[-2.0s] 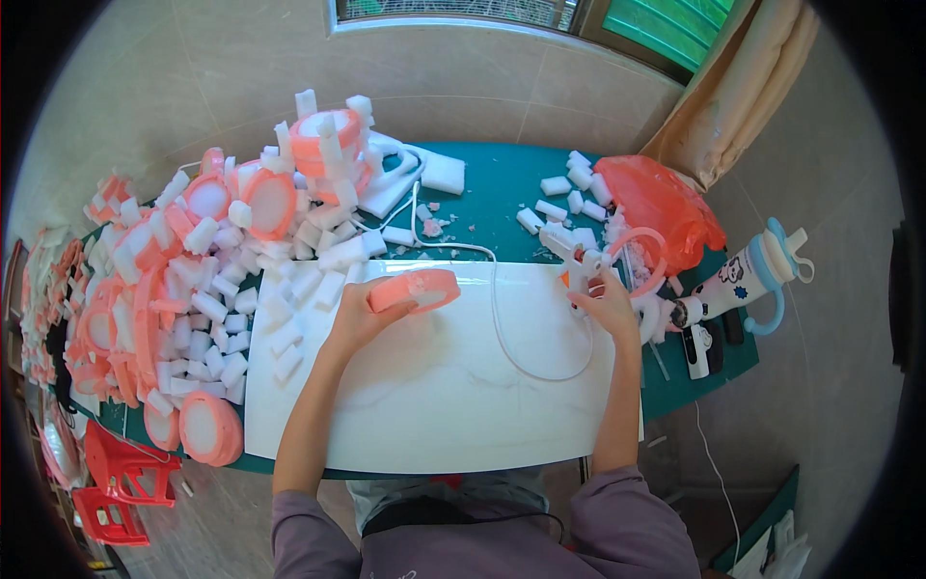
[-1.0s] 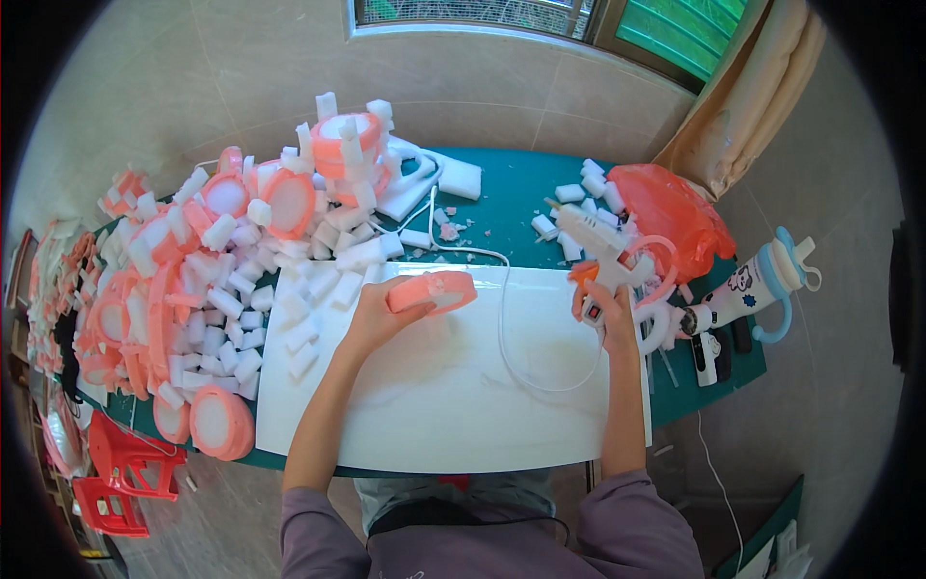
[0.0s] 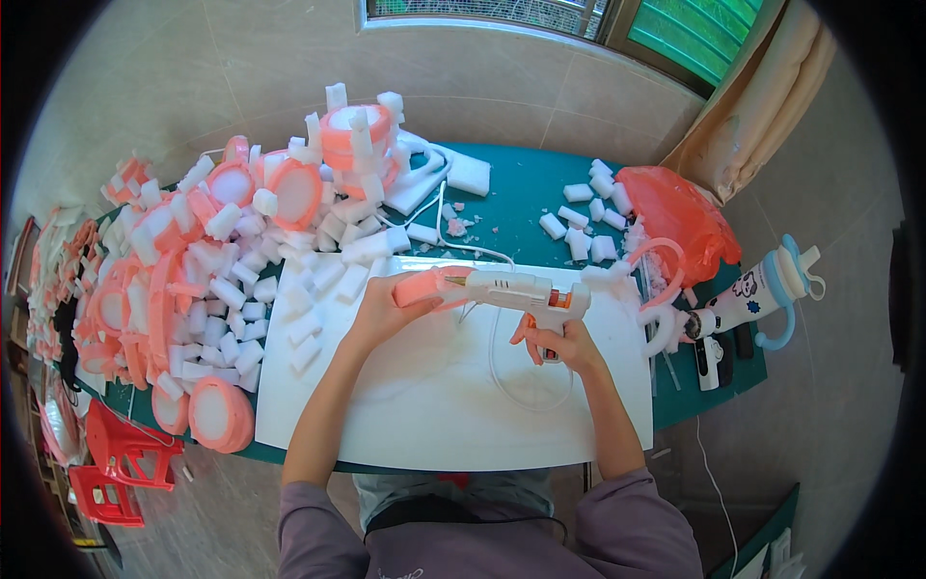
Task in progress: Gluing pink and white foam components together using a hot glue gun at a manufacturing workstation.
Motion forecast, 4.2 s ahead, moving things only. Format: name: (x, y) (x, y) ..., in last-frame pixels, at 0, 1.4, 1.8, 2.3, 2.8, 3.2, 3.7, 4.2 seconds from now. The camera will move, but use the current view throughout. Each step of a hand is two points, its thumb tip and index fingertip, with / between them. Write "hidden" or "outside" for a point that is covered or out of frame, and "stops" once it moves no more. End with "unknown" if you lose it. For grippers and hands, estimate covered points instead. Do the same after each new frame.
pink foam ring with white insert: (431, 288) hidden (436, 286) (438, 288) (438, 285) (455, 283) stops
white hot glue gun: (527, 297) (529, 296) (584, 262) (585, 249) (578, 246) (585, 255) stops
right hand: (524, 337)/(523, 328) (533, 338)/(531, 326) (579, 295)/(575, 287) (575, 271)/(585, 267) (582, 279)/(603, 270) (502, 391)/(508, 368) (274, 344)/(249, 332) (253, 333)/(244, 318)

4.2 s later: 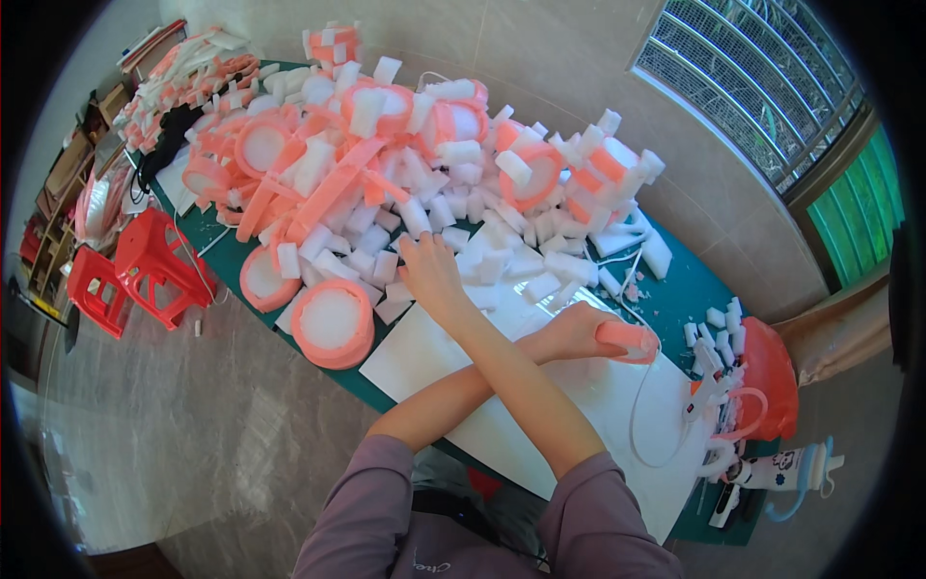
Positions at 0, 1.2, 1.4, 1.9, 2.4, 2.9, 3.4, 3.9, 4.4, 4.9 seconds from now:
pink foam ring with white insert: (627, 342) (611, 335) (607, 332) (607, 334) (611, 333) (623, 336) stops
small white foam block: hidden (660, 340) (651, 341) (645, 344) (644, 341) (643, 339) stops
left hand: (618, 357)/(622, 336) (607, 350)/(610, 329) (604, 348)/(606, 327) (607, 350)/(609, 329) (610, 349)/(621, 315) stops
right hand: (405, 265)/(405, 246) (654, 363)/(669, 346) (642, 362)/(656, 347) (635, 362)/(648, 347) (633, 364)/(643, 344) (627, 362)/(641, 340) (626, 364)/(642, 349) (620, 363)/(634, 352) (621, 366)/(644, 347) (634, 369)/(640, 357)

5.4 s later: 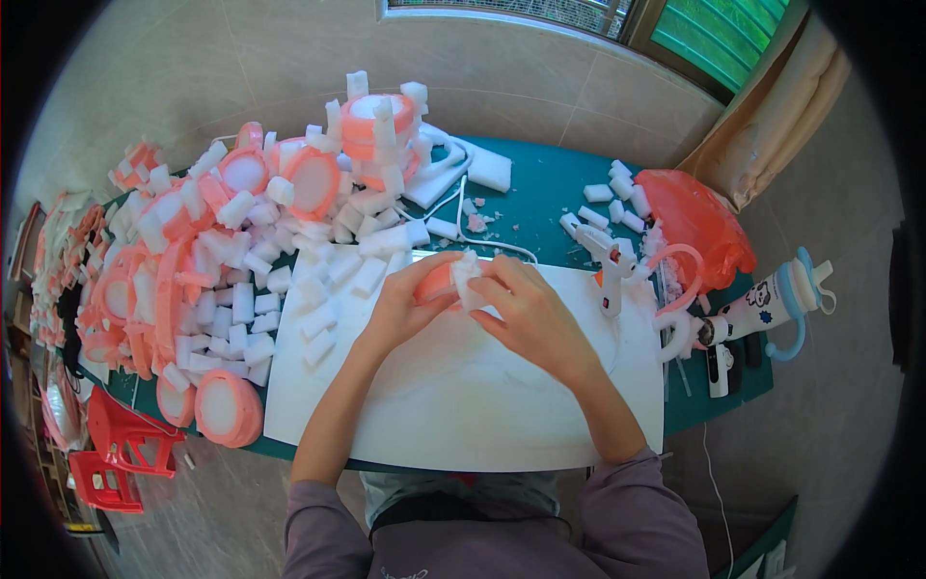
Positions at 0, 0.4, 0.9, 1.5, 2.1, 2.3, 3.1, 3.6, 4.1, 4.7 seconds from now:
small white foam block: (469, 282) (479, 285) (486, 289) (494, 288) (489, 290) (487, 290) (481, 288) (470, 296) (468, 298) (475, 294)
left hand: (456, 298)/(457, 256) (461, 300)/(463, 258) (470, 302)/(470, 254) (473, 305)/(473, 263) (469, 308)/(466, 252) (467, 306)/(459, 249) (459, 305)/(461, 260) (440, 284)/(448, 269) (441, 285)/(447, 273) (403, 253)/(407, 247)
right hand: (484, 313)/(475, 291) (502, 305)/(485, 290) (511, 300)/(496, 292) (519, 302)/(503, 293) (514, 303)/(496, 289) (513, 301)/(496, 292) (506, 301)/(486, 289) (497, 311)/(481, 300) (494, 313)/(481, 305) (504, 310)/(488, 303)

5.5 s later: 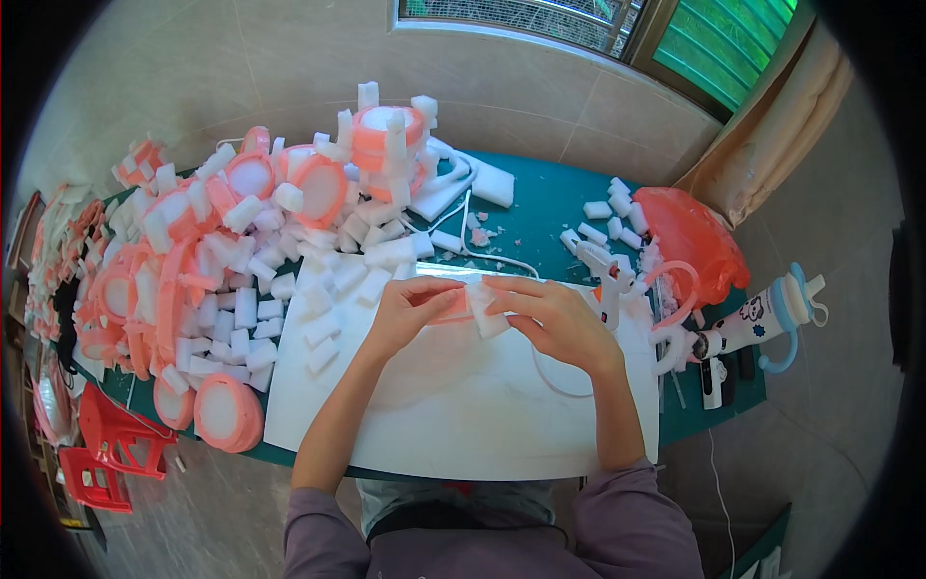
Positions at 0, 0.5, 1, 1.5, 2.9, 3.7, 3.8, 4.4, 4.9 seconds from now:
small white foam block: (486, 310) (485, 321) (489, 309) (486, 308) (506, 292) (496, 303) stops
left hand: (451, 299)/(459, 286) (445, 304)/(450, 300) (389, 251)/(400, 249) (391, 256)/(398, 242) (401, 343)/(395, 329) (429, 228)/(439, 219) (429, 226)/(435, 218) (448, 253)/(452, 246) (462, 218)/(464, 214)
right hand: (511, 322)/(497, 315) (510, 327)/(499, 324) (516, 318)/(504, 314) (512, 318)/(498, 312) (533, 302)/(518, 295) (522, 313)/(507, 305) stops

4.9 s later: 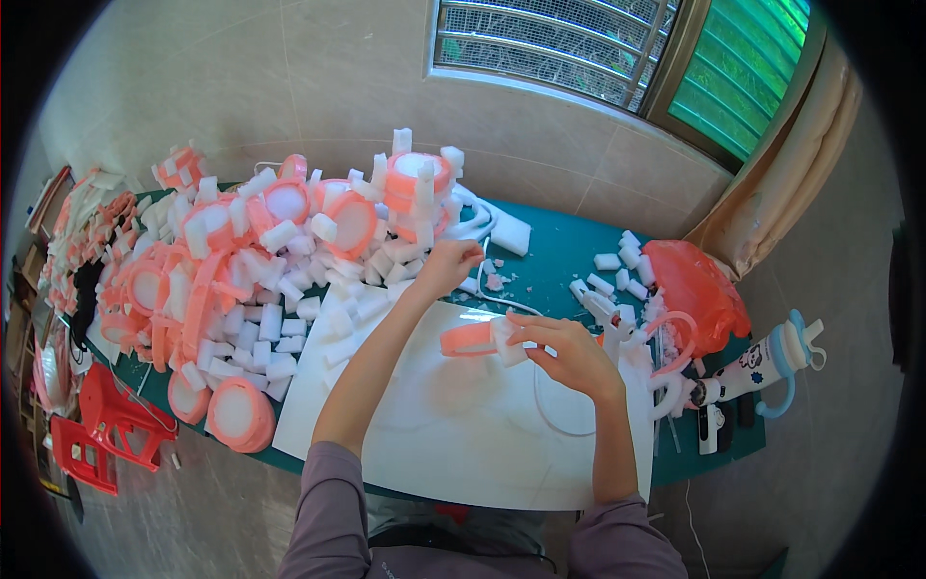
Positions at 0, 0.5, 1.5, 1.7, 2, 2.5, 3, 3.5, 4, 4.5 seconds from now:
small white foam block: (508, 342) (506, 342) (504, 340) (496, 338) (490, 337) (484, 329) (487, 336) stops
left hand: (479, 263)/(480, 259) (477, 265)/(479, 263) (437, 271)/(444, 259) (457, 310)/(464, 289) (461, 331)/(474, 312) (459, 326)/(470, 306) (465, 333)/(474, 312) stops
right hand: (529, 355)/(515, 346) (528, 356)/(515, 347) (526, 352)/(512, 344) (519, 352)/(505, 344) (510, 346)/(498, 339) (506, 344)/(492, 333) (503, 352)/(493, 337) (509, 372)/(498, 359) (506, 369)/(493, 352) (512, 362)/(495, 344)

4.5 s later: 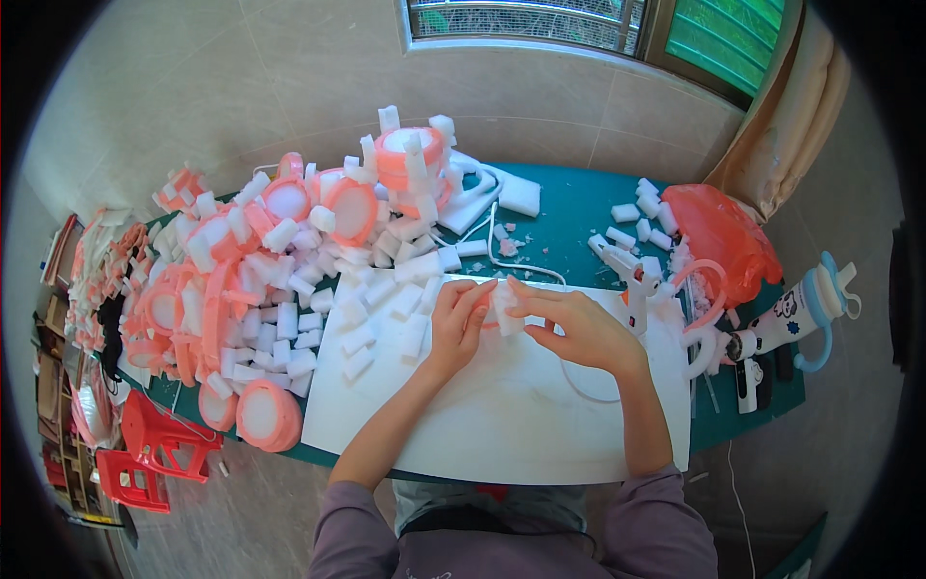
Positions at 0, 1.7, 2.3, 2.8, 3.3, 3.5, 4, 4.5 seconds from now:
right hand: (531, 331)/(511, 313) (529, 329)/(510, 316) (527, 332)/(507, 316) (528, 341)/(510, 328) (526, 337)/(507, 323) (529, 335)/(507, 317) (524, 328)/(498, 309) (528, 326)/(490, 301)

